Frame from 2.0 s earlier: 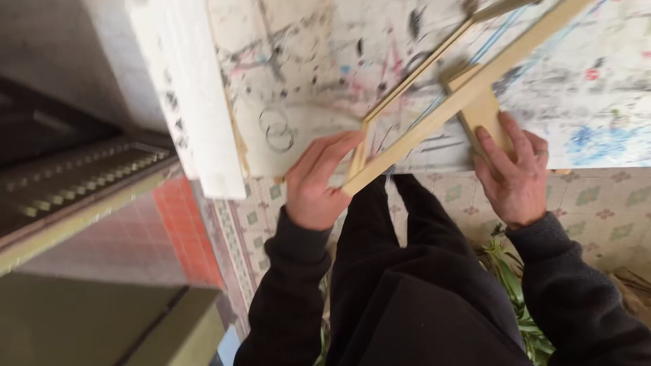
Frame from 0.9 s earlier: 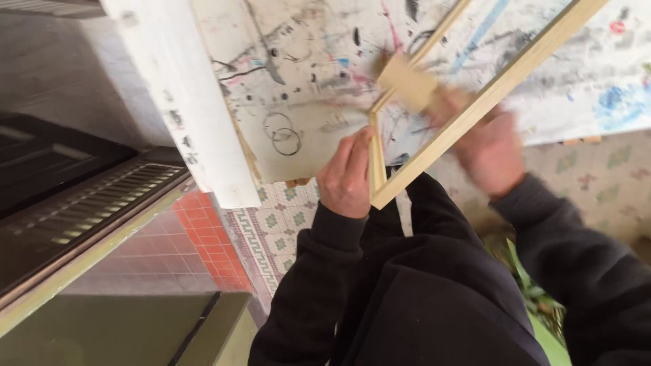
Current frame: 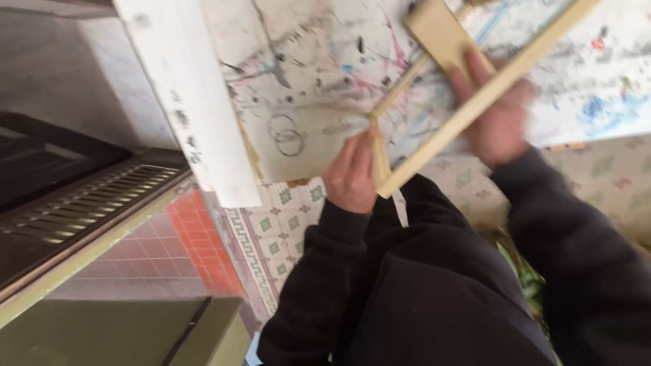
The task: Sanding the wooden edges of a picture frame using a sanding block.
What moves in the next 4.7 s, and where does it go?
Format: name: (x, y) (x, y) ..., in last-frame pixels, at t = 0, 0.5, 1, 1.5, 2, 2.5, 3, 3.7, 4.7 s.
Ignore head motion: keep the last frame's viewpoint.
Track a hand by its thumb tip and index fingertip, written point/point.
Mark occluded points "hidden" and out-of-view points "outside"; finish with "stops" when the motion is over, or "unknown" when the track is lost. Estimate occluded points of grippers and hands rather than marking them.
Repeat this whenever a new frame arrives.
wooden picture frame: (473, 109) (473, 111) (462, 102) (472, 113) (479, 98) (469, 94) (420, 101) (440, 102) (445, 102)
wooden sanding block: (460, 56) (439, 109) (422, 86) (472, 35) (480, 44) (474, 55) (474, 48) (457, 66) (451, 65)
left hand: (373, 146)/(371, 125) (380, 150)/(373, 132) (376, 150)/(371, 128) (374, 155)/(374, 134) (373, 146)/(371, 127) (381, 142)/(377, 130) (391, 117)/(392, 99) stops
right hand: (441, 103)/(445, 72) (472, 109)/(451, 107) (447, 100)/(458, 70) (491, 63)/(472, 52) (458, 90)/(448, 59) (466, 87)/(450, 64) (456, 76)/(458, 52) (452, 84)/(439, 57) (440, 87)/(433, 60)

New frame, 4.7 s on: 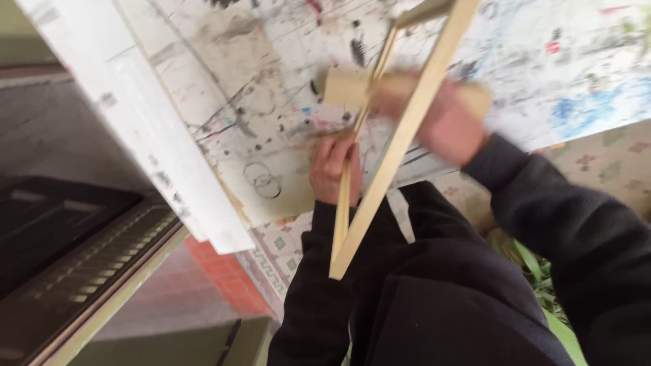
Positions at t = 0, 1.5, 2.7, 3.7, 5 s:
wooden picture frame: (407, 129) (413, 125) (287, 82) (286, 84) (299, 91)
wooden sanding block: (405, 96) (415, 110) (429, 84) (401, 95) (379, 102)
left hand: (356, 147)/(353, 132) (354, 147)/(352, 134) (334, 153)/(327, 154) (333, 155)/(326, 155) (336, 142)/(295, 116)
right hand: (399, 116)/(386, 95) (401, 119)/(386, 97) (413, 105)/(395, 91) (401, 106)/(381, 87) (384, 141)/(359, 127)

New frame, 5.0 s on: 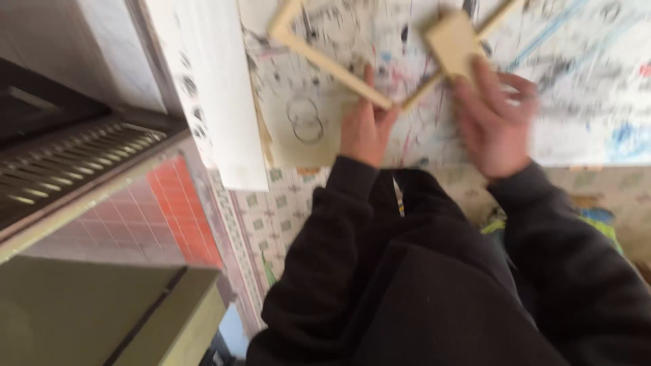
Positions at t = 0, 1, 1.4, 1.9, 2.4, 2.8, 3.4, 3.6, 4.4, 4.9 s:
wooden picture frame: (376, 36) (371, 49) (361, 44) (374, 40) (517, 42) (540, 115) (475, 129) (480, 126) (481, 118) (489, 120)
wooden sanding block: (471, 73) (451, 87) (423, 114) (522, 64) (468, 100) (442, 96) (435, 114) (426, 116) (431, 117) (435, 109)
left hand: (394, 108)/(360, 64) (391, 104)/(352, 57) (392, 106)/(355, 61) (394, 117)/(370, 73) (456, 108)/(442, 88) (466, 187)/(455, 123) (406, 151)/(402, 137) (404, 151)/(403, 136) (405, 150)/(403, 138) (412, 154)/(408, 140)
right hand: (454, 119)/(439, 95) (428, 121)/(425, 105) (435, 129)/(426, 112) (504, 115)/(499, 98) (461, 134)/(457, 111) (426, 129)/(426, 101) (432, 134)/(431, 117) (430, 141)/(426, 118) (435, 135)/(433, 115) (442, 124)/(440, 110)

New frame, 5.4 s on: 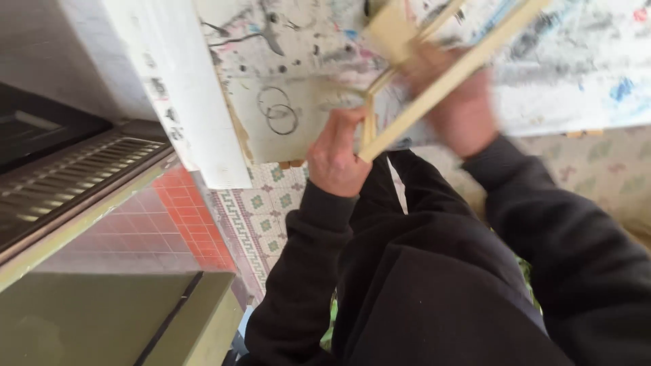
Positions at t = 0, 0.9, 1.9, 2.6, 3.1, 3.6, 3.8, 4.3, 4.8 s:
wooden picture frame: (448, 81) (488, 91) (467, 82) (489, 66) (475, 75) (481, 69) (494, 60) (479, 72) (476, 60)
wooden sanding block: (419, 59) (472, 35) (447, 46) (478, 70) (436, 83) (520, 6) (521, 38) (472, 77) (483, 35)
left hand: (374, 133)/(365, 117) (388, 104)/(379, 87) (387, 97)/(385, 90) (389, 91)/(388, 83) (388, 95)/(385, 86) (390, 94)/(388, 83) stops
right hand: (415, 92)/(407, 74) (461, 64)/(461, 41) (451, 70)/(445, 60) (476, 74)/(475, 46) (463, 80)/(455, 53) (484, 57)/(476, 36) (503, 58)/(497, 33) (482, 83)/(471, 59) (497, 49)/(484, 22)

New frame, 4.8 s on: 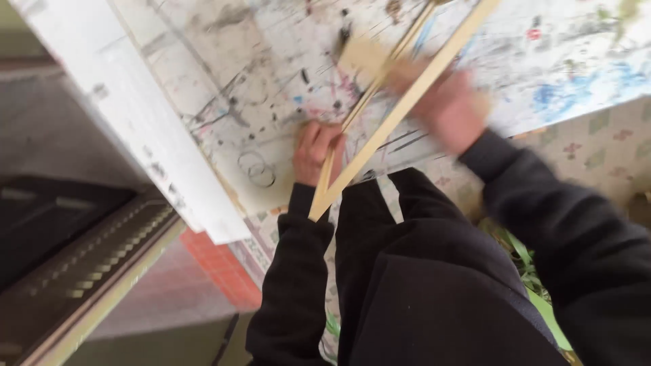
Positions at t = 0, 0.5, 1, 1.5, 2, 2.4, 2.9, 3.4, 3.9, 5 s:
wooden picture frame: (405, 106) (420, 100) (406, 102) (402, 105) (401, 111) (403, 108) (398, 113) (396, 105) (413, 107) (402, 114)
wooden sanding block: (409, 81) (456, 58) (449, 72) (445, 66) (447, 63) (435, 61) (439, 61) (434, 56) (429, 69) (451, 58)
left hand: (344, 142)/(341, 137) (346, 141)/(342, 137) (344, 140)/(341, 132) (349, 135)/(345, 129) (351, 135)/(347, 130) (353, 140)/(350, 132) (353, 142)/(350, 136) (402, 132)/(390, 121) (383, 77)/(385, 70) (379, 80)/(383, 78)
right hand: (423, 90)/(407, 72) (431, 90)/(417, 73) (425, 93)/(415, 71) (434, 78)/(433, 45) (427, 75)/(419, 53) (428, 83)/(410, 61) (430, 86)/(415, 60) (415, 91)/(407, 61) (418, 84)/(409, 58) (426, 79)/(409, 60)

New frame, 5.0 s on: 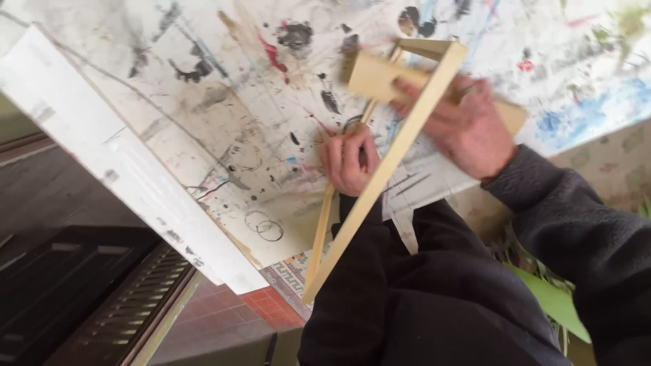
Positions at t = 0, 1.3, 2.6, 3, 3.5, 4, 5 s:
wooden picture frame: (390, 163) (395, 169) (389, 162) (385, 169) (385, 170) (384, 164) (417, 153)
wooden sanding block: (435, 98) (435, 91) (418, 86) (429, 107) (421, 114) (418, 96) (417, 87)
left hand: (362, 130)/(364, 130) (367, 131)/(369, 131) (363, 129)/(365, 129) (361, 128)/(363, 129) (369, 127)/(359, 133) (367, 127)/(360, 134) (409, 214)/(396, 202)

